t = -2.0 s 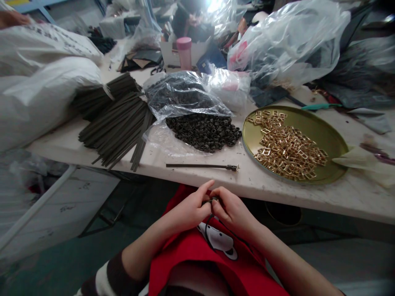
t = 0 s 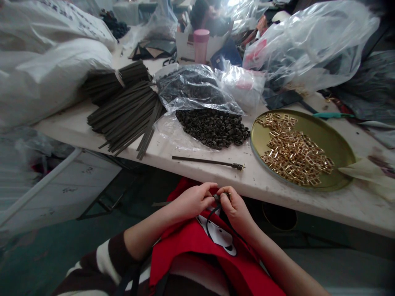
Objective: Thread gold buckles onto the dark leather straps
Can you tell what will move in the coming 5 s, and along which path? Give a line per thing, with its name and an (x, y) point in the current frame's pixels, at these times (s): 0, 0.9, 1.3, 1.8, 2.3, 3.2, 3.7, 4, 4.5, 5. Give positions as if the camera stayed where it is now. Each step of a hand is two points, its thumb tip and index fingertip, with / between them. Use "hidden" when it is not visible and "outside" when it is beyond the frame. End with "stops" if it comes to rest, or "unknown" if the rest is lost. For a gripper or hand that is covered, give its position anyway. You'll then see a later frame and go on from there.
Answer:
dark leather strap: (215, 197) (214, 179) (210, 164) (206, 157) (209, 155) (206, 152) stops
dark leather strap: hidden hidden hidden hidden (134, 128) (195, 195) (197, 180) (198, 180) (199, 192) (198, 192)
left hand: (214, 200)/(219, 189) (221, 183)/(220, 184) (186, 143)/(187, 146) (148, 123)/(146, 124) (139, 122)/(137, 123) (215, 171)/(225, 175) (213, 162)/(222, 165) (215, 162)/(222, 164) (217, 180)/(218, 180) (210, 186)/(213, 187)
right hand: (221, 194)/(218, 196) (229, 181)/(223, 175) (229, 162)/(230, 154) (225, 160)/(229, 156) (229, 161)/(235, 151) (228, 154)/(231, 164) (226, 144)/(230, 153) (222, 145)/(225, 153) (228, 156)/(224, 156) (242, 153)/(238, 151)

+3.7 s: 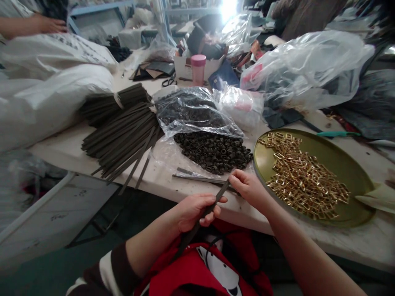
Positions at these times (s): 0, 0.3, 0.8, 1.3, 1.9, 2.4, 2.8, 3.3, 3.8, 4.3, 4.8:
dark leather strap: (199, 222) (199, 221) (201, 242) (200, 244) (175, 213) (214, 210) (217, 213) (226, 230) (225, 207) (227, 218) (236, 209)
small dark leather loop: hidden hidden hidden hidden hidden hidden (238, 165) (237, 192) (238, 204) (242, 207) hidden
left hand: (217, 199)/(226, 201) (218, 200)/(226, 200) (222, 231)/(224, 228) (215, 240)/(217, 238) (149, 172)/(146, 173) (221, 189)/(221, 188) (225, 192)/(224, 191) (235, 215)/(235, 209) (229, 210)/(226, 218) (229, 222)/(232, 213) (235, 215)/(238, 216)
right hand: (229, 177)/(235, 186) (226, 179)/(230, 186) (233, 195)/(229, 192) (249, 193)/(244, 187) (233, 224)/(228, 222) (233, 170)/(231, 167) (238, 169)/(238, 167) (240, 193)/(240, 191) (242, 206)/(237, 196) (244, 209)/(242, 200) (248, 207)/(245, 216)

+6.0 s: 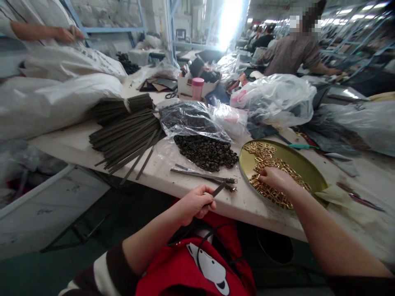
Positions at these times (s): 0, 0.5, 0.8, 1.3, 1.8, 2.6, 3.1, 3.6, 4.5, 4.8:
dark leather strap: (214, 194) (219, 190) (217, 186) (210, 183) (209, 185) (208, 187) (209, 190) (212, 191) (213, 196) (214, 197)
gold buckle: (259, 176) (256, 178) (223, 190) (217, 190) (217, 191) (216, 192) (215, 197) (217, 199) (217, 203) (217, 204)
left hand: (214, 200)/(213, 195) (219, 196)/(220, 198) (221, 191)/(218, 195) (216, 187)/(214, 192) (214, 189)/(213, 193) (212, 192)/(211, 196) (213, 196)/(212, 201) (213, 197)/(213, 204) (214, 203)/(214, 210) (214, 203)/(214, 211)
right hand: (260, 179)/(262, 181) (255, 176)/(255, 182) (225, 190)/(225, 194) (221, 186)/(217, 191) (221, 190)/(215, 192) (216, 196)/(215, 200) (217, 197)/(217, 201) (218, 197)/(219, 203) (217, 203)/(218, 212) (218, 204)/(220, 212)

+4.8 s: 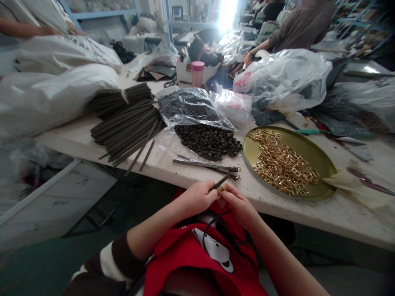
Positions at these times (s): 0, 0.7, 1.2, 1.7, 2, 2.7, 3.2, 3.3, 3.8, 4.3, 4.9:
dark leather strap: (217, 185) (217, 184) (213, 187) (209, 180) (209, 179) (208, 176) (217, 185) (216, 189) (212, 188) (211, 179) (213, 188)
gold buckle: (220, 192) (220, 189) (220, 191) (217, 187) (218, 183) (217, 182) (222, 189) (223, 192) (223, 188) (225, 176) (221, 184)
left hand: (217, 191)/(217, 198) (217, 189)/(217, 195) (218, 191)/(216, 195) (218, 186)/(217, 190) (217, 186)/(216, 187) (216, 182)/(217, 185) (218, 190)/(221, 191) (218, 194)/(221, 192) (222, 193)/(221, 196) (211, 182)/(210, 190) (217, 192)/(217, 193)
right hand: (220, 192)/(223, 199) (219, 191)/(220, 195) (220, 189)/(221, 189) (218, 190)/(221, 186) (218, 186)/(219, 183) (214, 186)/(214, 182) (225, 184)/(220, 186) (221, 189)/(219, 185) (227, 185)/(225, 183) (228, 177)/(226, 171) (224, 179)/(224, 179)

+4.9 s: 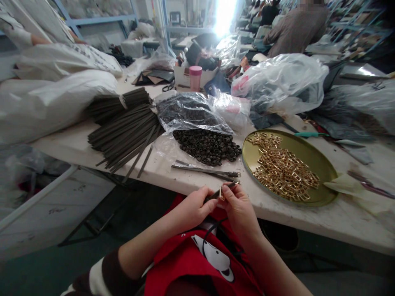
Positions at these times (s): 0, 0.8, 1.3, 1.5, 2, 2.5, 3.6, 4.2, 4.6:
dark leather strap: (213, 197) (216, 200) (216, 198) (216, 195) (217, 200) (219, 203) (212, 202) (217, 224) (219, 223)
gold buckle: (221, 192) (218, 203) (213, 199) (212, 198) (211, 202) (215, 209) (213, 201) (220, 222) (223, 223)
left hand: (216, 201)/(217, 202) (215, 205)/(212, 211) (214, 199)/(210, 207) (212, 198)/(209, 206) (212, 206)/(211, 212) (216, 210)/(212, 216) (212, 204)/(210, 210) (220, 224)/(216, 227) (221, 225)/(216, 229)
right hand: (223, 188)/(224, 187) (224, 196)/(224, 197) (220, 192)/(221, 195) (213, 199)/(215, 197) (215, 203)/(215, 202) (219, 206)/(218, 205) (229, 203)/(218, 202) (230, 235)/(223, 228) (226, 232)/(227, 230)

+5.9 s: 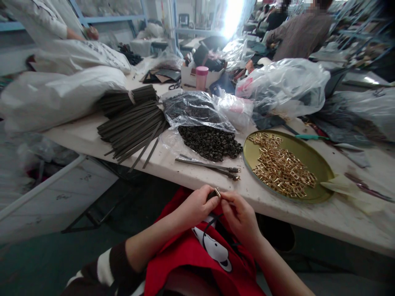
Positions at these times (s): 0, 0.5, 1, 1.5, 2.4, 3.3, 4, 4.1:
dark leather strap: (211, 195) (220, 195) (217, 183) (214, 170) (211, 170) (209, 172) (208, 177) (209, 176)
gold buckle: (217, 192) (217, 193) (223, 182) hidden hidden hidden hidden hidden
small dark leather loop: hidden hidden hidden (233, 155) (217, 169) (213, 170) (211, 175) (213, 175)
left hand: (220, 198)/(218, 200) (218, 197)/(216, 202) (222, 185)/(226, 187) (216, 170)/(217, 173) (211, 171)/(212, 176) (208, 175)/(208, 177) (210, 179)/(210, 183) (210, 179)/(212, 181)
right hand: (223, 204)/(218, 198) (224, 198)/(224, 198) (223, 186)/(223, 189) (233, 156)/(232, 159) (218, 173)/(219, 170) (217, 171)/(212, 163) (215, 178)/(212, 173) (216, 178)/(214, 173)

